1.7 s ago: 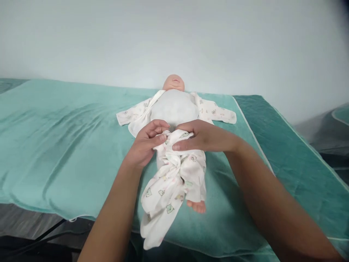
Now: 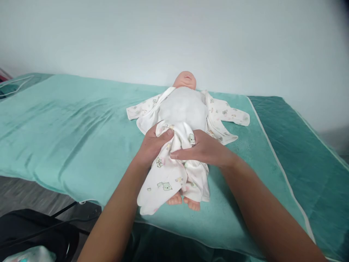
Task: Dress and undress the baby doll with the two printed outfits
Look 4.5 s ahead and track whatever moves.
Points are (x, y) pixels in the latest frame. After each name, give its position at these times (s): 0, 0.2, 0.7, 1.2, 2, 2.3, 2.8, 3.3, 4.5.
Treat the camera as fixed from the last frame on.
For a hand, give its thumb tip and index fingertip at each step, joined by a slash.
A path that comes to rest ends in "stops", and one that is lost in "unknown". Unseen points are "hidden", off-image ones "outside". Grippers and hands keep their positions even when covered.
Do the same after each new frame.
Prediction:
white printed baby pants: (174, 169) (176, 162) (175, 164) (192, 187) (181, 194) (180, 193) (179, 180) (175, 164) (177, 160)
baby doll: (183, 116) (184, 114) (184, 118) (183, 123) stops
left hand: (175, 128)/(177, 127) (180, 136)/(181, 130) (179, 139)/(181, 134) (186, 192)/(184, 189) (161, 205)/(163, 196) (166, 207)/(168, 188) (157, 178)/(161, 175) (154, 154)/(156, 150) (138, 116)/(138, 116)
right hand: (173, 157)/(170, 150) (181, 134)/(177, 133) (178, 162)/(169, 146) (183, 168)/(184, 165) (174, 177)/(184, 176) (174, 176)/(182, 175) (170, 168)/(181, 166) (177, 148)/(180, 150) (210, 122)/(214, 115)

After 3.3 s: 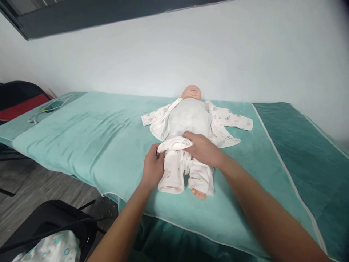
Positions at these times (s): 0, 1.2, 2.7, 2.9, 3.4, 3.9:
white printed baby pants: (183, 164) (185, 160) (187, 172) (189, 166) (190, 150) (188, 154)
left hand: (165, 151)/(166, 149) (152, 122)/(152, 122) (170, 149)/(167, 148) (170, 139)/(165, 140) (169, 112)/(165, 116) (172, 116)/(170, 122)
right hand: (183, 145)/(185, 148) (214, 126)/(218, 120) (186, 150)/(194, 151) (195, 134)/(202, 137) (216, 117)/(217, 119) (206, 121)/(209, 120)

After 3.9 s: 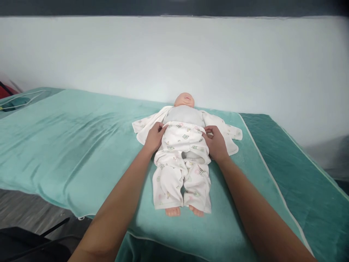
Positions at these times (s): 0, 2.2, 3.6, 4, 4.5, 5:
left hand: (168, 125)/(165, 131) (168, 121)/(166, 127) (170, 129)/(166, 138) (172, 139)/(173, 130) (173, 133)/(173, 128) unknown

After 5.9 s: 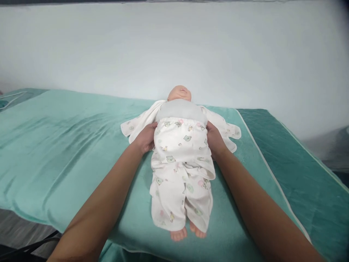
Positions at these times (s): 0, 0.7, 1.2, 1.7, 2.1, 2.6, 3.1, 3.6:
white printed baby pants: (182, 169) (179, 168) (179, 171) (178, 165) (177, 160) (179, 160) stops
left hand: (169, 128)/(171, 124) (160, 123)/(161, 121) (171, 124)/(166, 125) (165, 109)/(158, 111) (158, 112)/(154, 114) (159, 111)/(155, 114) (163, 114)/(164, 114) (169, 108)/(165, 111)
right hand: (195, 128)/(194, 122) (202, 127)/(201, 127) (190, 133)/(196, 132) (192, 108)/(196, 114) (197, 113)/(200, 112) (197, 115)/(198, 114) (194, 115)/(192, 114) (185, 111)/(191, 115)

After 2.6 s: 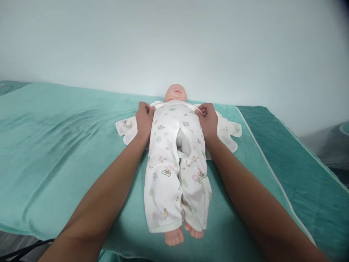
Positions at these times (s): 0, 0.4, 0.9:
left hand: (155, 107)/(151, 110) (159, 111)/(161, 111) (166, 104)/(162, 108)
right hand: (196, 111)/(198, 110) (194, 112)/(191, 111) (183, 108)/(190, 112)

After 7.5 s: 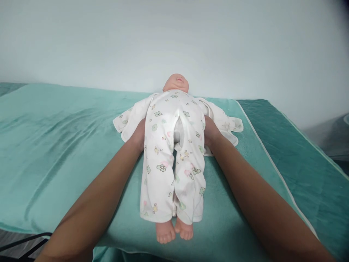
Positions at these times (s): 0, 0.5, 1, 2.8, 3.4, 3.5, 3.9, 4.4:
white printed baby pants: (174, 149) (173, 148) (169, 149) (174, 154) (171, 158) stops
baby doll: (176, 124) (174, 124) (172, 130) stops
left hand: (159, 118)/(161, 121) (153, 116)/(160, 113) (150, 117)/(153, 115) (150, 115)/(155, 116) (144, 115)/(146, 117) (143, 114)/(145, 120) (144, 112)/(145, 125) (144, 113)/(146, 124)

